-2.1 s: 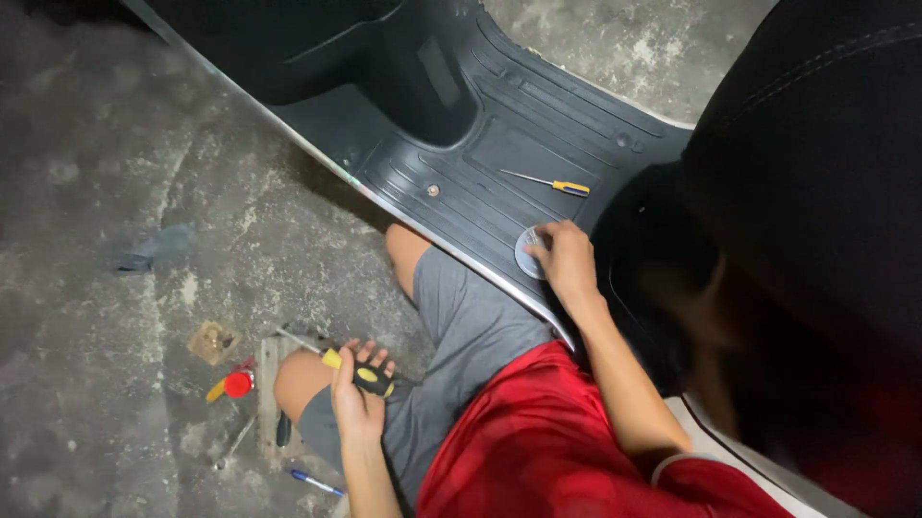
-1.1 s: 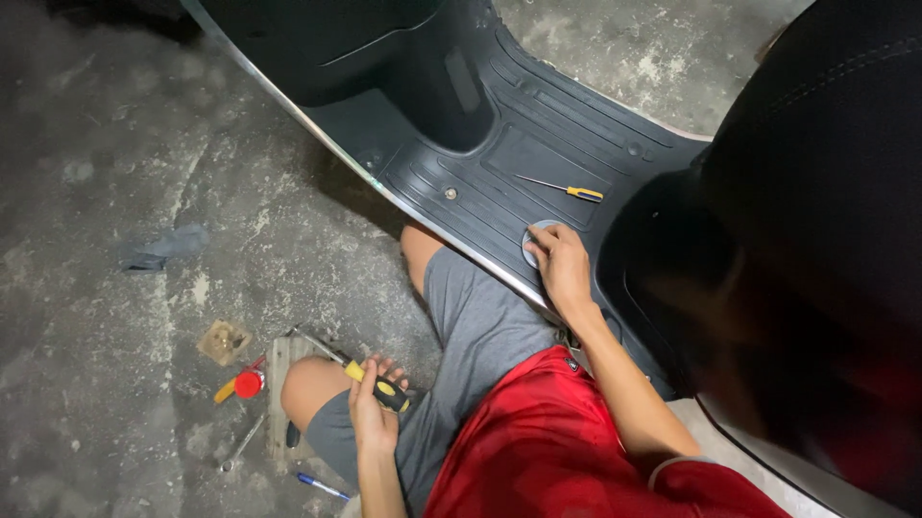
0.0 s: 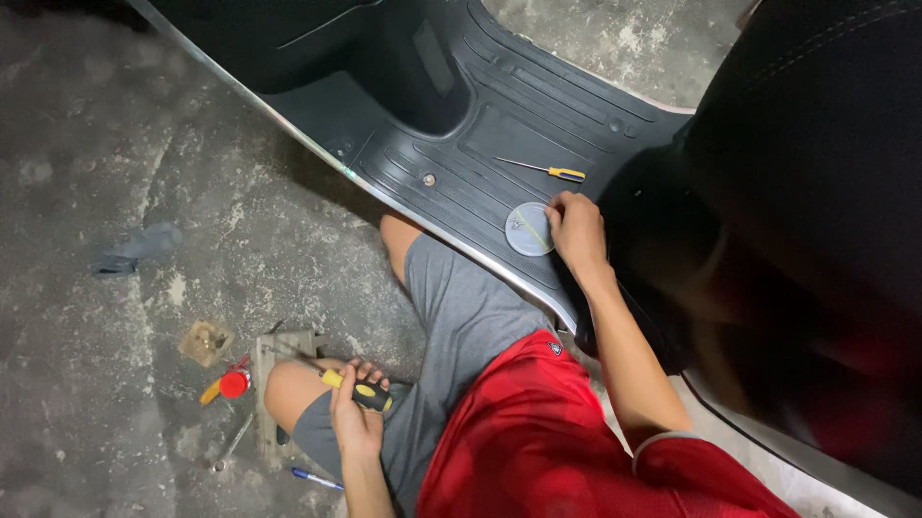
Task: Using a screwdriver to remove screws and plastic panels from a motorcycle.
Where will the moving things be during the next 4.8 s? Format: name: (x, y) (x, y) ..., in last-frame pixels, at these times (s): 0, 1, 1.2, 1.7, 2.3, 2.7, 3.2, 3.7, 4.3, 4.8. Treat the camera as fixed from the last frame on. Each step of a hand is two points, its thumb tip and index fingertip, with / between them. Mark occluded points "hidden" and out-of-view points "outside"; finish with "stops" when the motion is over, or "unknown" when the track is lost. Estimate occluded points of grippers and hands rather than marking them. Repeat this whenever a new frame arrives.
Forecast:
large yellow and black screwdriver: (336, 380) (334, 383) (334, 381) (335, 382) (336, 378) (336, 376) (337, 370) (334, 365) (321, 366) (125, 375)
round translucent plastic lid: (532, 229) (523, 225) (524, 223) (521, 224) (516, 226) (517, 231) (510, 233) (527, 120) outside hidden
left hand: (348, 368)/(354, 363) (346, 369)/(354, 364) (347, 368)/(354, 363) (348, 369)/(352, 364) (350, 366)/(354, 363) (353, 365)/(356, 361) (351, 359)/(355, 356) (347, 354)/(355, 352) (339, 353)/(347, 357) (178, 398)/(196, 402)
right hand: (548, 210)/(553, 204) (535, 212)/(529, 202) (531, 219)/(524, 210) (533, 216)/(525, 201) (530, 214)/(527, 197) (537, 210)/(537, 192) (538, 210)/(540, 199) (562, 107)/(561, 100) (473, 7)/(471, 26) unknown

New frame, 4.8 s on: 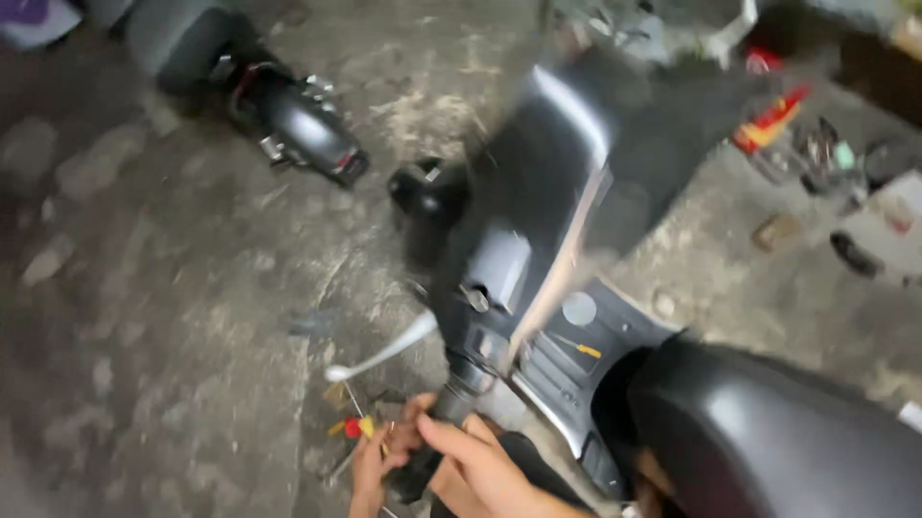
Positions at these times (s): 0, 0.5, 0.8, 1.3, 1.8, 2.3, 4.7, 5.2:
large yellow and black screwdriver: (367, 426) outside (295, 390) (267, 147) (274, 123) (394, 29) hidden hidden
left hand: (395, 445)/(399, 448) outside (313, 385)/(314, 400) (276, 149)/(274, 162) (287, 127)/(286, 136) (397, 31)/(395, 36) unknown
right hand: (445, 445)/(400, 420) (439, 355)/(451, 371) (421, 294)/(432, 313) (433, 289)/(434, 300) (543, 192)/(527, 211) (580, 234)/(592, 243) outside outside

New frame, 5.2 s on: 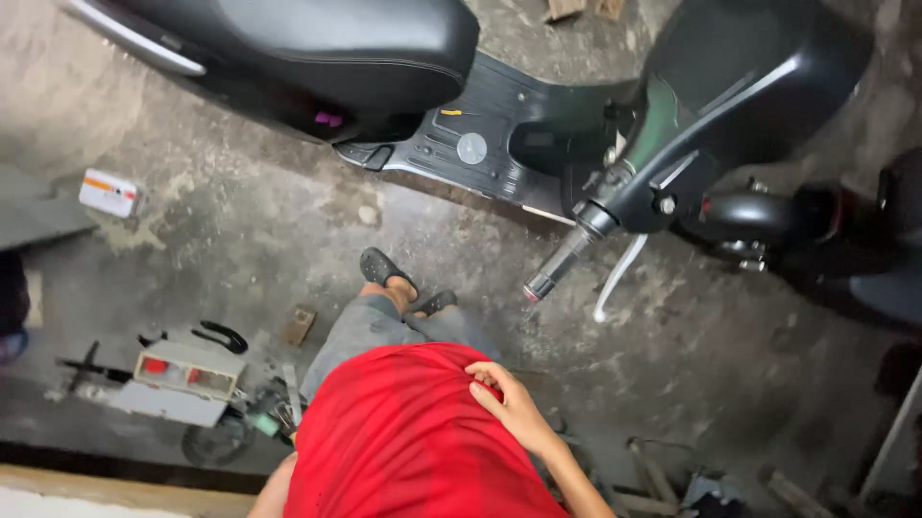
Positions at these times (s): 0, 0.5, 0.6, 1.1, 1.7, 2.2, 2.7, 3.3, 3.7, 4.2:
large yellow and black screwdriver: hidden hidden (257, 283) (466, 106) (488, 102) (482, 107) (478, 107) (473, 109) (474, 110) (469, 127)
right hand: (473, 387)/(471, 372) (458, 314)/(460, 304) (458, 261)/(464, 253) (505, 193)/(510, 191) (485, 185)/(492, 186) (479, 168)/(487, 166) (477, 158)/(476, 160) (472, 160)/(471, 158) (465, 159)/(469, 157) (484, 161)/(488, 156)

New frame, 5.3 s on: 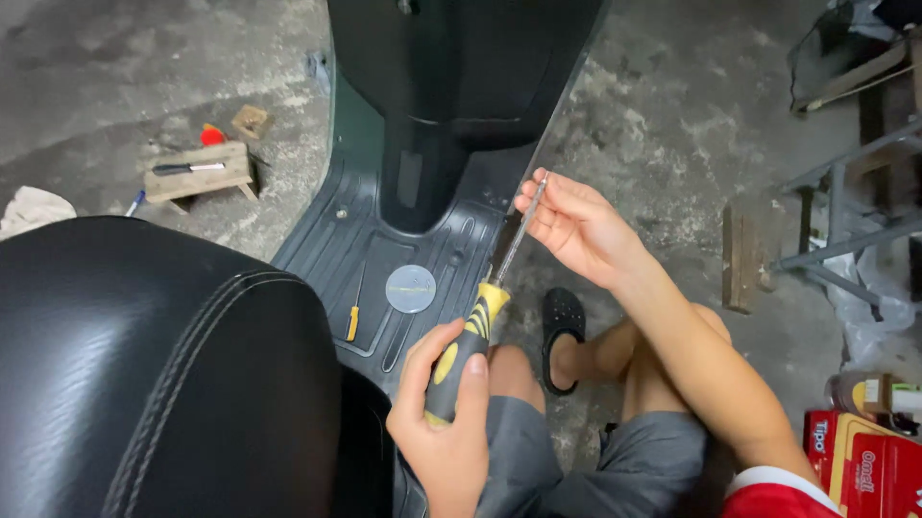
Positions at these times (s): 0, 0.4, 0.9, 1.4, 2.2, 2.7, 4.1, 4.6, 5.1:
large yellow and black screwdriver: (490, 301) (486, 254) (479, 241) (482, 234) (492, 236) (486, 225) stops
small metal screw: (546, 174) (502, 185) (494, 191) (501, 187) hidden hidden hidden hidden hidden
left hand: (478, 360)/(457, 327) (495, 289)/(474, 266) (486, 267)/(469, 251) (487, 256)/(473, 241) (473, 254)/(485, 252) (462, 242)/(486, 250) (465, 249)/(477, 247) (460, 237)/(481, 245) (456, 240)/(467, 246)
right hand: (554, 184)/(537, 179) (508, 193)/(495, 198) (504, 201)/(494, 197) (513, 199)/(503, 191) (555, 75)/(584, 26) (580, 76)/(545, 82) (514, 99)/(533, 70) (516, 92)/(528, 70) (516, 98)/(530, 79)

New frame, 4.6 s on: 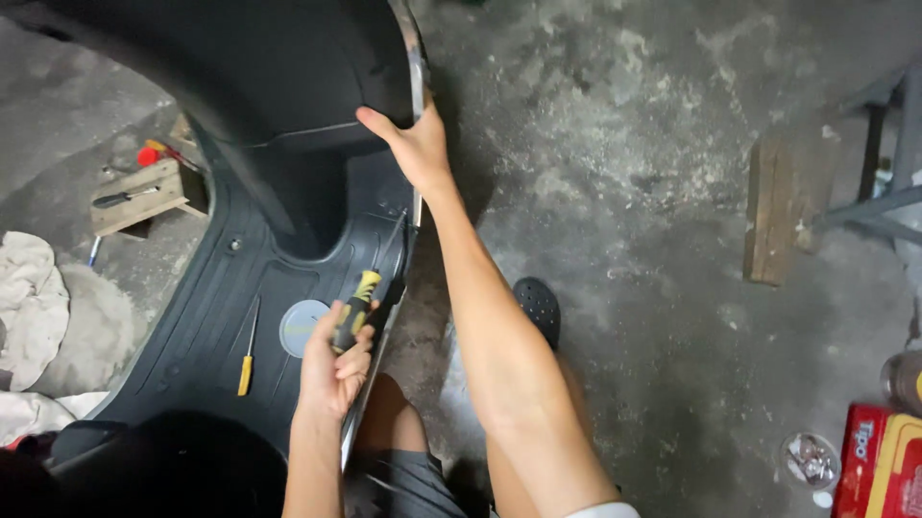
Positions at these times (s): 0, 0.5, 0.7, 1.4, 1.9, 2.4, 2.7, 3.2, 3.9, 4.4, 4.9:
left hand: (336, 304)/(372, 305) (335, 306)/(355, 309) (342, 304)/(351, 289) (316, 298)/(362, 292) (330, 295)/(363, 296) (323, 290)/(357, 292) (350, 292)/(361, 293) (346, 292)/(374, 297) (338, 289)/(361, 290) (326, 287)/(358, 286) (362, 304)/(340, 293)
right hand: (361, 114)/(387, 74) (375, 117)/(404, 81) (370, 112)/(402, 78) (376, 106)/(402, 79) (377, 111)/(403, 81) stops

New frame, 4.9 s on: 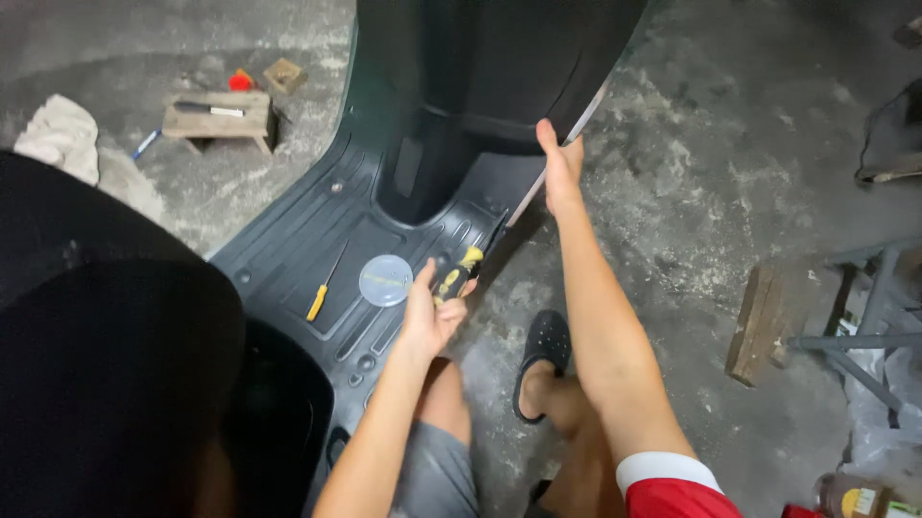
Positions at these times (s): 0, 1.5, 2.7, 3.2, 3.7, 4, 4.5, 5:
large yellow and black screwdriver: (471, 259) (476, 253) (489, 253) (486, 251) (488, 254) (489, 255) (488, 260) (455, 390)
left hand: (465, 278)/(443, 262) (433, 262)/(469, 261) (490, 273)/(480, 258) (483, 266)/(478, 255) (485, 270)/(476, 259) (483, 265)/(487, 267) (489, 279)/(479, 261) (460, 418)/(447, 400)
right hand: (541, 124)/(555, 114) (541, 117)/(563, 103) (546, 122)/(566, 105) (547, 125)/(566, 110) (548, 127)/(567, 111) (547, 130)/(565, 116) (551, 129)/(568, 116) (525, 213)/(534, 209)

